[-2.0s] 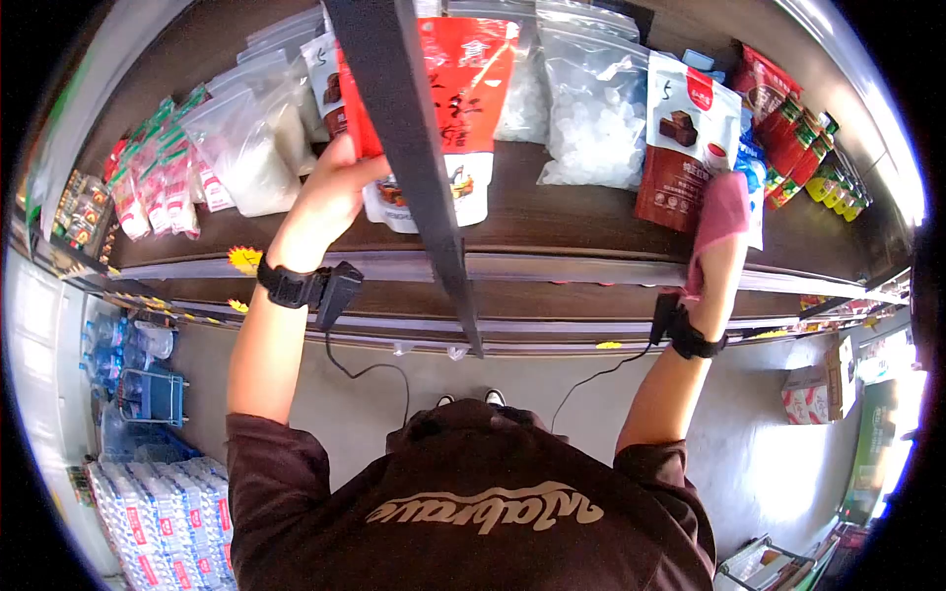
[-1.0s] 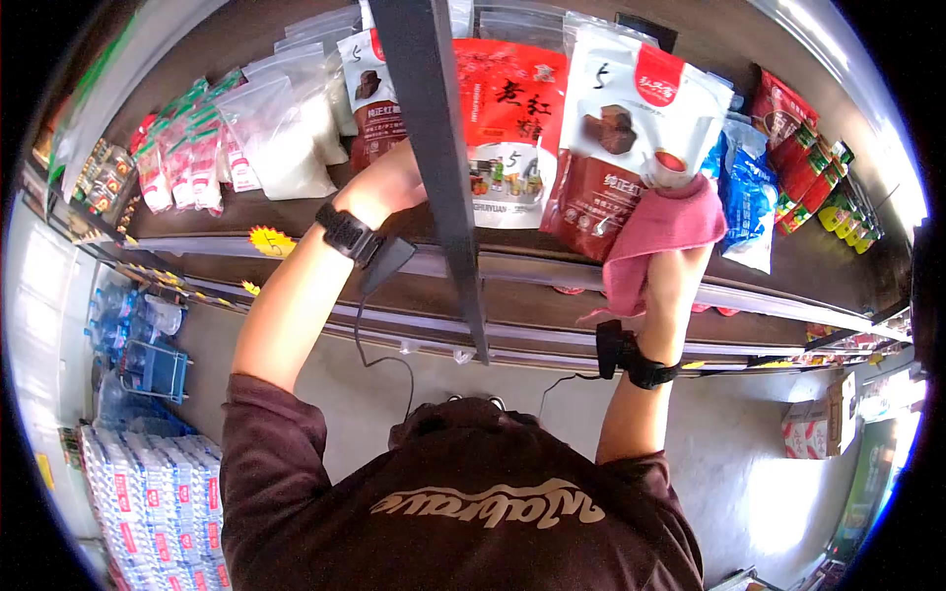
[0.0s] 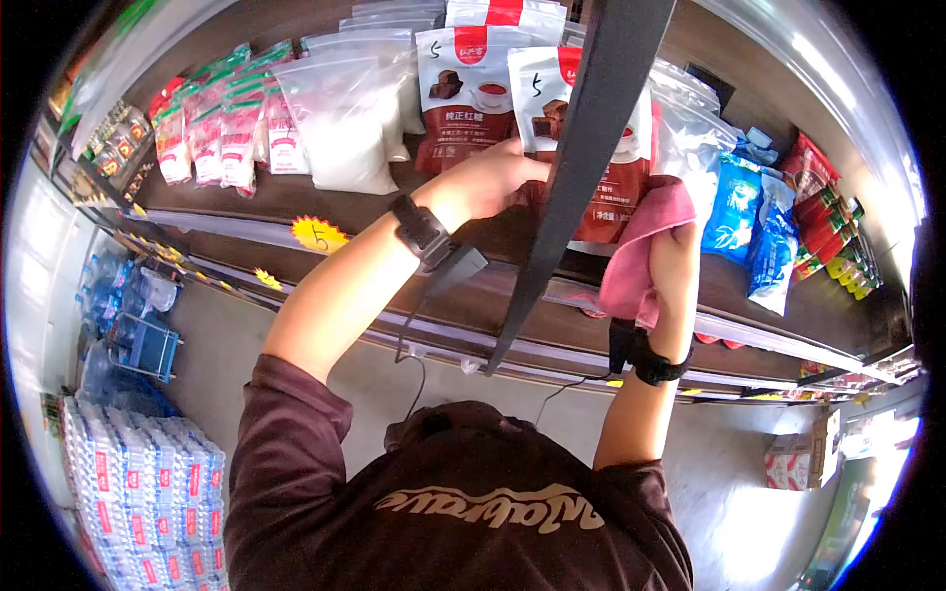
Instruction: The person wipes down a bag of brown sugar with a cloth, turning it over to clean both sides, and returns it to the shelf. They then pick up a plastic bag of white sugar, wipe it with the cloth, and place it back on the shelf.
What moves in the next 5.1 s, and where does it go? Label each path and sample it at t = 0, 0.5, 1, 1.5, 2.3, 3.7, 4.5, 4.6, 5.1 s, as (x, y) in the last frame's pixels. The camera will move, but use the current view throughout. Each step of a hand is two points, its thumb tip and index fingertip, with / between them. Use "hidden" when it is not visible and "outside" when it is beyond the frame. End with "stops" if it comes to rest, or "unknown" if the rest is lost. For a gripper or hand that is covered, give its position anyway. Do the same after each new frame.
red and white brown sugar pouch: (655, 140) (680, 137) (663, 151) (656, 149) (575, 126) (467, 152) (469, 158) (452, 148) (452, 148)
white and maroon brown sugar pouch: (569, 145) (558, 133) (469, 123) (494, 111) (474, 107) (479, 47) stops
pink cloth: (641, 248) (625, 239) (647, 237) (644, 236) (635, 233) (627, 244) (591, 324) (582, 325) (459, 232)
left hand: (569, 170)/(583, 161) (541, 163)/(556, 134) (446, 133)/(449, 117) (461, 119)/(469, 107) (452, 123)/(424, 92) (435, 153)/(414, 107) (439, 224)/(412, 148) (410, 203)/(381, 144) (330, 162)/(326, 122)
right hand: (656, 211)/(655, 191) (626, 194)/(626, 180) (651, 193)/(650, 182) (641, 193)/(638, 183) (635, 189)/(628, 180) (637, 196)/(646, 169) (591, 304)/(629, 276) (568, 305)/(616, 272) (444, 226)/(506, 192)

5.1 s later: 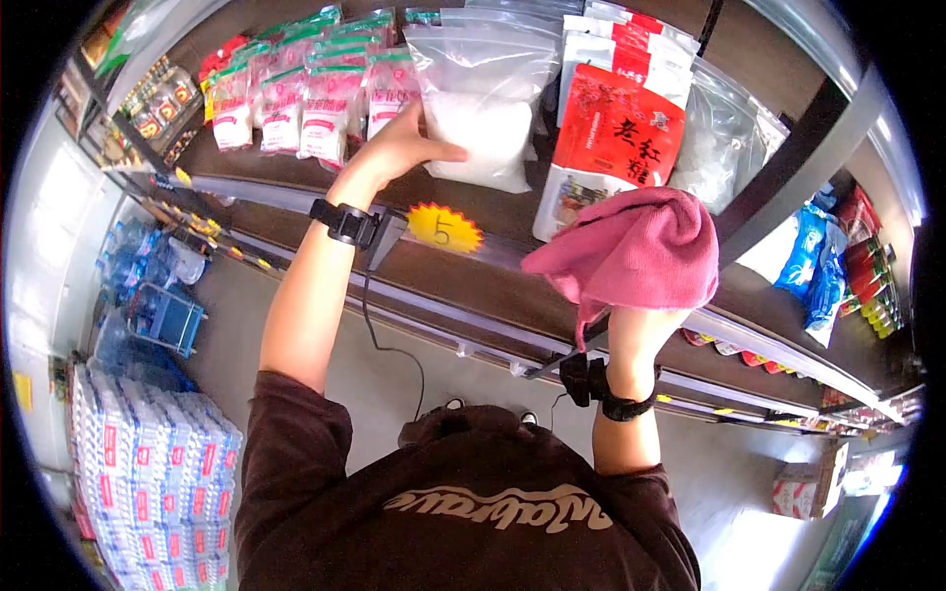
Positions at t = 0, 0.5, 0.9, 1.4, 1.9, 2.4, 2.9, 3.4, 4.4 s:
pink cloth: (633, 251) (561, 187) (512, 146) (452, 176) (515, 199) (500, 195) (449, 184) (513, 357) (419, 263)
clear zip bag of white sugar: (480, 112) (467, 91) (464, 91) (448, 95) (472, 175) (438, 181) (411, 184) (449, 215) (402, 178)
left hand: (467, 148)/(455, 103) (457, 121)/(447, 80) (473, 166)/(476, 92) (490, 221)/(421, 110) (512, 275)/(422, 153) (484, 288)/(385, 165) (470, 307)/(376, 179) (430, 268)/(359, 152) (356, 302)/(426, 208)
right hand: (625, 243)/(676, 220) (540, 151)/(590, 138) (465, 139)/(536, 80) (433, 212)/(444, 109) (483, 248)/(530, 167) (489, 242)/(513, 165) (439, 240)/(449, 174) (520, 285)/(532, 222) (395, 323)/(406, 234)

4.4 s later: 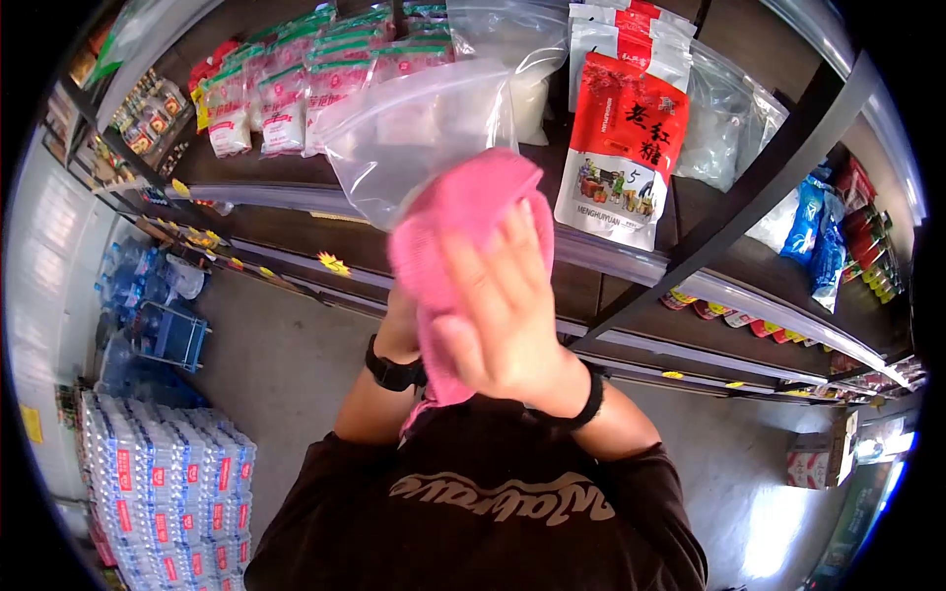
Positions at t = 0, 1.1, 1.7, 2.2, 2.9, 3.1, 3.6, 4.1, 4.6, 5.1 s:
pink cloth: (466, 244) (556, 336) (621, 263) (530, 280) (470, 245) (447, 251) (378, 263) (493, 279) (541, 262) (549, 251)
clear zip bag of white sugar: (436, 163) (520, 200) (478, 206) (466, 185) (412, 179) (387, 184) (303, 193) (397, 190) (427, 183) (500, 180)
left hand: (401, 288)/(453, 194) (456, 251)/(416, 158) (452, 283)/(450, 209) (498, 323)/(491, 224) (417, 273)/(450, 220) (394, 280)/(421, 228) (315, 291)/(354, 231) (353, 290)/(411, 223) (390, 280)/(440, 216) (463, 196)/(482, 175)
right hand: (441, 308)/(453, 215) (551, 237)/(545, 189) (665, 277)/(661, 251) (560, 265)/(543, 207) (430, 277)/(441, 211) (429, 264)/(450, 210) (333, 327)/(332, 270) (452, 342)/(467, 286) (504, 318)/(515, 250) (533, 253)/(574, 196)

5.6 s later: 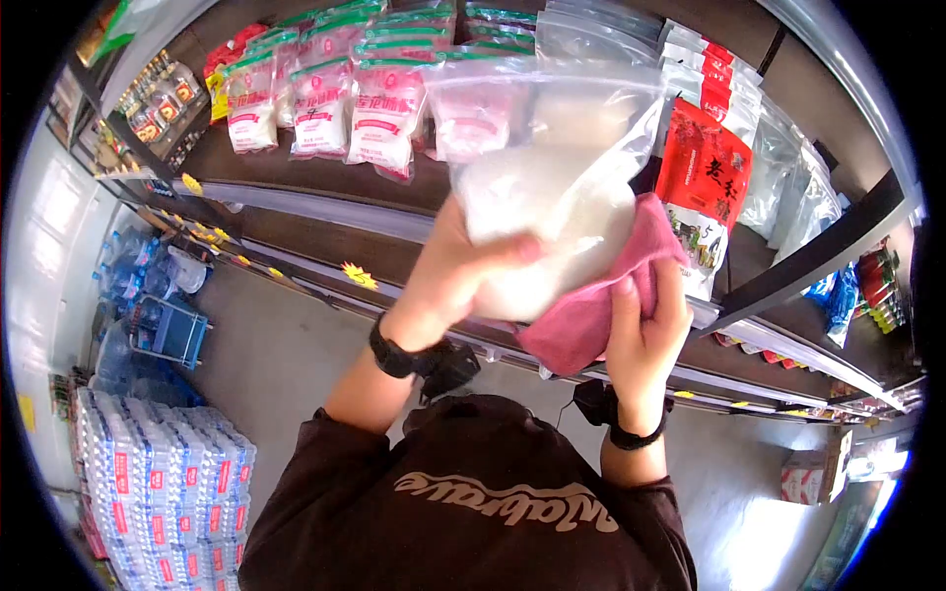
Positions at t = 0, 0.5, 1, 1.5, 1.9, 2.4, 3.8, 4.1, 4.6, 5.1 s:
pink cloth: (609, 293) (636, 252) (644, 245) (662, 246) (667, 251) (667, 185) (552, 194) (557, 194) (546, 194) (535, 215)
clear zip bag of white sugar: (544, 189) (368, 113) (374, 125) stops
clear zip bag of white sugar: (594, 59) (594, 59) (594, 59) (594, 101) (589, 103) (618, 93) (595, 111) (641, 142) (595, 127) (554, 117)
left hand: (540, 245)/(523, 167) (363, 124)/(355, 101) (358, 118)/(336, 90) (591, 106)/(534, 49) (592, 131)/(569, 84) (613, 142)/(605, 101) (490, 209)/(540, 164) (476, 214)/(525, 171) (480, 222)/(512, 169) (438, 212)/(452, 167)
right hand: (621, 270)/(641, 239) (698, 226)/(691, 211) (696, 217)/(694, 203) (707, 217)/(701, 202) (710, 224)/(705, 208) (663, 187)/(674, 157) (460, 273)/(466, 163) (500, 214)/(521, 109) (524, 191)/(531, 104) (483, 257)/(463, 174)

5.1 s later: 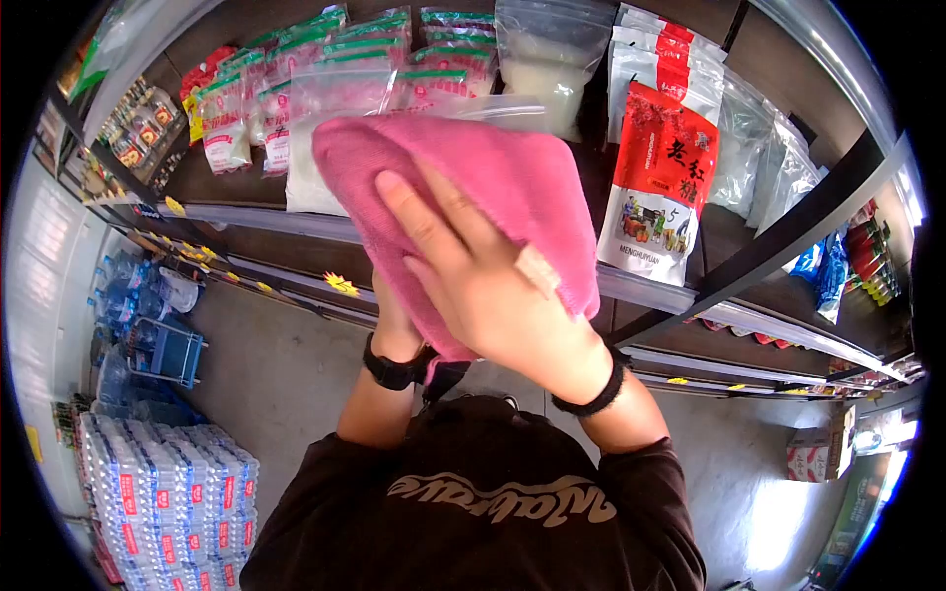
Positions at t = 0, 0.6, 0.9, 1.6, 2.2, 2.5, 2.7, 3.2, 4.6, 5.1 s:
pink cloth: (466, 214) (485, 247) (508, 242) (513, 251) (467, 262) (443, 241) (439, 255) (419, 248) (449, 237) (431, 240)
clear zip bag of white sugar: (488, 115) (424, 206) (434, 200) (454, 183) (416, 177) (399, 189) (400, 193) (382, 161) (370, 193) (376, 155)
left hand: (386, 219)/(401, 174) (370, 197)/(392, 142) (461, 244)/(405, 132) (426, 194)/(400, 136) (379, 231)/(422, 191) (388, 213)/(427, 177) (393, 214)/(426, 173) (322, 232)/(399, 165) (341, 253)/(379, 166) (332, 212)/(395, 155)
right hand: (423, 259)/(387, 184) (486, 234)/(502, 185) (537, 197)/(514, 188) (507, 228)/(520, 193) (444, 314)/(438, 253) (417, 275)/(425, 191) (428, 261)/(436, 215) (417, 320)/(394, 241) (441, 249)/(456, 171) (415, 270)/(461, 167)

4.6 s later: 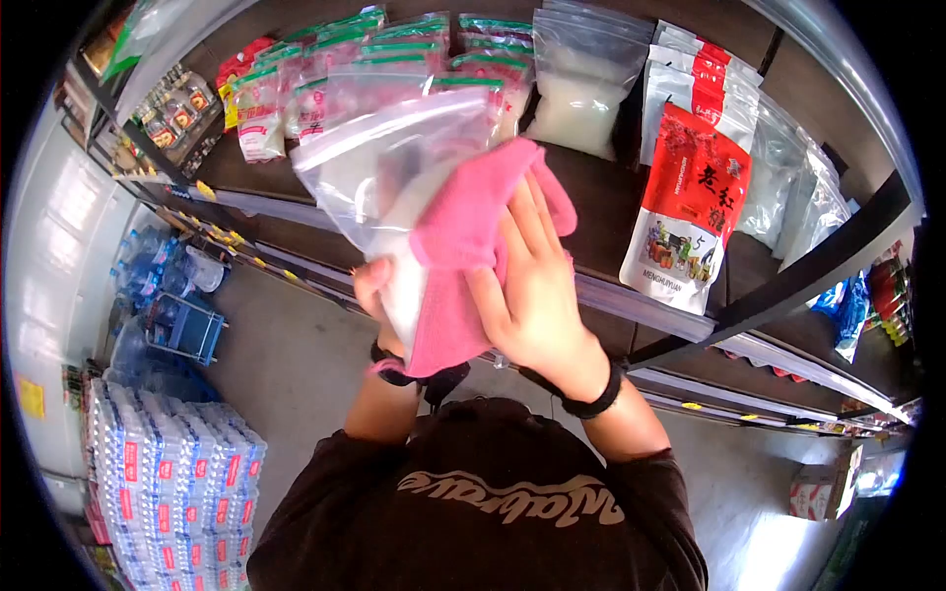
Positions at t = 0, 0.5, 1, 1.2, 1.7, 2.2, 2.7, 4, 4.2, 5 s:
pink cloth: (473, 251) (454, 254) (489, 236) (502, 245) (524, 237) (679, 247) (684, 248) (675, 240) (672, 242) (660, 165)
clear zip bag of white sugar: (399, 199) (407, 163) (421, 160) (436, 166) (444, 131) (456, 138) (450, 128) stops
clear zip bag of white sugar: (585, 89) (585, 89) (585, 89) (585, 89) (585, 89) (585, 89) (585, 89) (597, 103) (594, 103) (604, 105)
left hand: (366, 258)/(409, 174) (360, 218)/(425, 164) (387, 191)/(412, 146) (390, 168)/(414, 130) (415, 121)/(429, 110) (433, 88)/(427, 108) (509, 133)/(495, 80) (600, 127)/(575, 91) (598, 128)/(545, 67) (629, 169)/(598, 108)
right hand: (464, 262)/(484, 186) (436, 282)/(488, 184) (469, 268)/(527, 174) (462, 273)/(537, 169) (526, 231)/(548, 210) (735, 229)/(728, 207) (737, 229)/(731, 209) (714, 219)/(714, 201) (709, 219)/(710, 203) (623, 163)/(619, 145)

